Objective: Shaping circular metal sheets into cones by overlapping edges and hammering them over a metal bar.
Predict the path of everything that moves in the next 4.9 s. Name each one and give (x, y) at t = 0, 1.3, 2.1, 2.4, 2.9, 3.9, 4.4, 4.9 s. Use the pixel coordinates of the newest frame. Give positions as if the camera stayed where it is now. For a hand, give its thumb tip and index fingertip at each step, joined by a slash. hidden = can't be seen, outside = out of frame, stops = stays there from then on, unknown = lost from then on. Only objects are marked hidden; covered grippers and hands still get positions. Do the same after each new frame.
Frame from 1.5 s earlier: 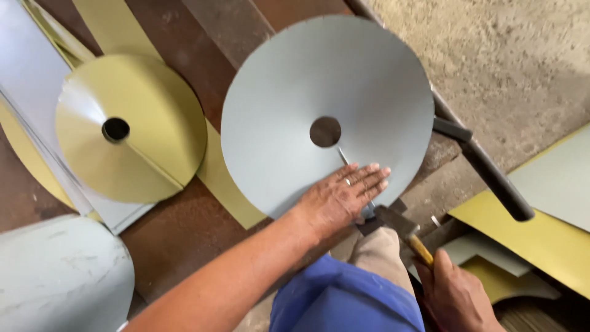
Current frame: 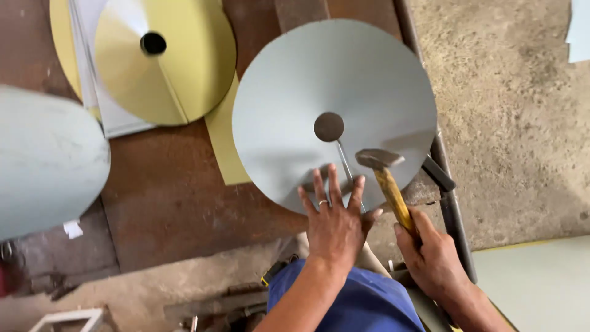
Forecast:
gray and yellow sheet metal cone: (333, 118) (342, 104) (335, 106) (332, 106) (331, 106) (331, 106) (327, 98) (331, 95)
hammer with yellow wooden handle: (399, 207) (404, 174) (405, 180) (397, 184) (380, 177) (384, 199) stops
left hand: (379, 210)/(364, 172) (380, 214)/(355, 161) (403, 229)/(352, 171) (403, 226)/(352, 168) (406, 237)/(358, 183) (400, 233)/(357, 187) (401, 231)/(357, 190) (363, 225)/(336, 201)
right hand: (397, 228)/(403, 213) (410, 201)/(413, 166) (418, 205)/(417, 172) (410, 209)/(409, 177) (397, 203)/(388, 170) (403, 221)/(390, 190) (401, 225)/(389, 193) (410, 223)/(396, 192)

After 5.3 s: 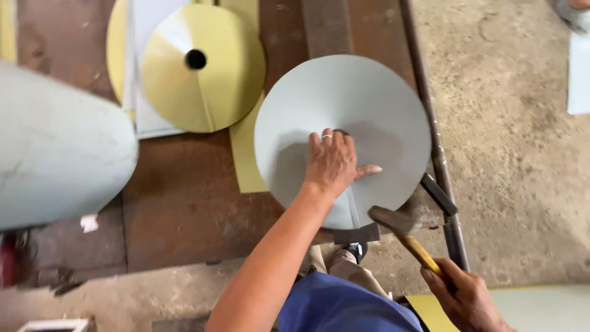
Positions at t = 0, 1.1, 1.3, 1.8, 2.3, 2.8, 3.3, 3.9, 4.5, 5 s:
gray and yellow sheet metal cone: (342, 136) (329, 175) (330, 177) (327, 183) (294, 147) (252, 167) (345, 161) (347, 157) (345, 159) (346, 163)
hammer with yellow wooden handle: (426, 258) (438, 246) (452, 249) (440, 247) (419, 241) (410, 229) (455, 252) (400, 233) (385, 230) (387, 233)
left hand: (374, 172)/(340, 146) (383, 182)/(377, 148) (381, 184)/(375, 149) (388, 210)/(374, 161) (259, 204)/(256, 192) (166, 232)/(172, 206) (324, 248)/(337, 234) (323, 250)/(334, 230) (321, 248)/(331, 231) (320, 247)/(328, 231)
right hand: (426, 275)/(428, 266) (435, 253)/(422, 277) (446, 254)/(428, 273) (430, 251)/(425, 276) (404, 247)/(410, 270) (400, 241)/(408, 257) (441, 272)/(441, 262) (399, 254)/(412, 260) (388, 250)/(404, 259) (390, 254)/(406, 263)

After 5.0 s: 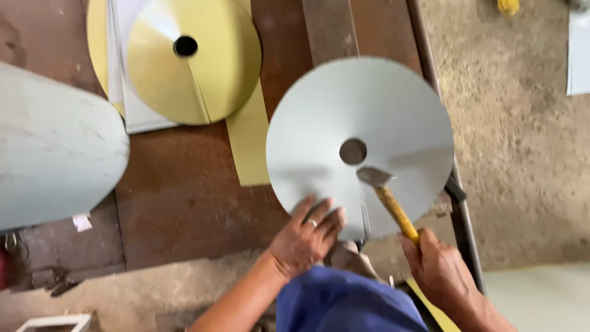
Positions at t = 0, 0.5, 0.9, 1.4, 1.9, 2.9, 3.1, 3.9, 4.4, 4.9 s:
gray and yellow sheet metal cone: (359, 148) (359, 142) (354, 120) (357, 115) (358, 116) (296, 163) (292, 190) (319, 217) (299, 245) (226, 181)
hammer with yellow wooden handle: (402, 219) (400, 228) (416, 225) (401, 219) (412, 240) (426, 201) (411, 178) (403, 159) stops
left hand: (332, 236)/(340, 219) (331, 230)/(339, 213) (327, 214)/(336, 194) (328, 206)/(337, 187) (328, 205)/(335, 189) (199, 210)/(201, 188) (186, 222)/(190, 203) (201, 227)/(220, 215) (171, 278)/(200, 257) (153, 184)/(137, 180)
right hand: (405, 240)/(422, 250) (404, 250)/(422, 260) (413, 241)/(426, 248) (404, 239)/(424, 249) (413, 259)/(430, 266) (426, 230)/(433, 227) (410, 195)/(421, 197) (392, 172)/(372, 181) (362, 184)/(351, 193) (278, 167)/(293, 152)

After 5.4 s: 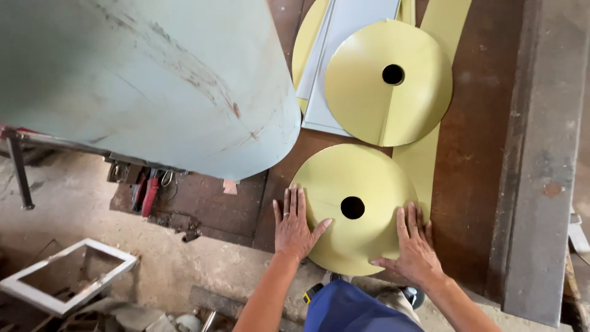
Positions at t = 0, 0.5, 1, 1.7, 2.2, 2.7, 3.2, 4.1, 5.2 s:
gray and yellow sheet metal cone: (352, 209) (363, 208) (372, 228) (382, 264) (379, 261) (377, 256) (396, 234) (381, 245) (346, 250)
left hand: (330, 220)/(298, 188) (339, 202)/(324, 182) (316, 214)/(301, 208) (316, 231)/(340, 225) (313, 233)/(341, 228) (316, 231)/(349, 222) (397, 231)/(398, 218) (405, 258)/(388, 258) (378, 302)/(359, 283)
right hand: (372, 264)/(403, 208) (365, 202)/(369, 184) (355, 237)/(368, 239) (378, 266)/(390, 268) (380, 269)/(389, 265) (388, 324)/(406, 248) (483, 271)/(465, 261) (474, 254)/(466, 231) (417, 298)/(419, 268)

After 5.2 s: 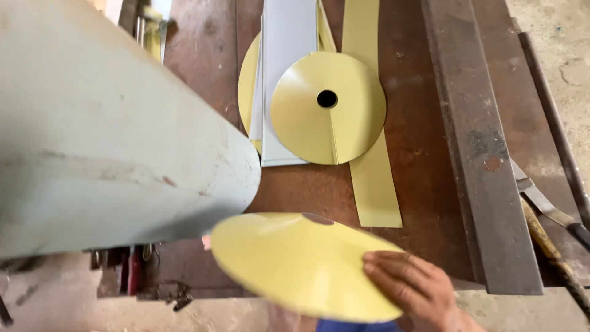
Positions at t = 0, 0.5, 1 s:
gray and yellow sheet metal cone: (312, 262) (332, 254) (351, 246)
right hand: (375, 287)/(370, 258) (353, 280)/(350, 241) (335, 256)/(356, 235)

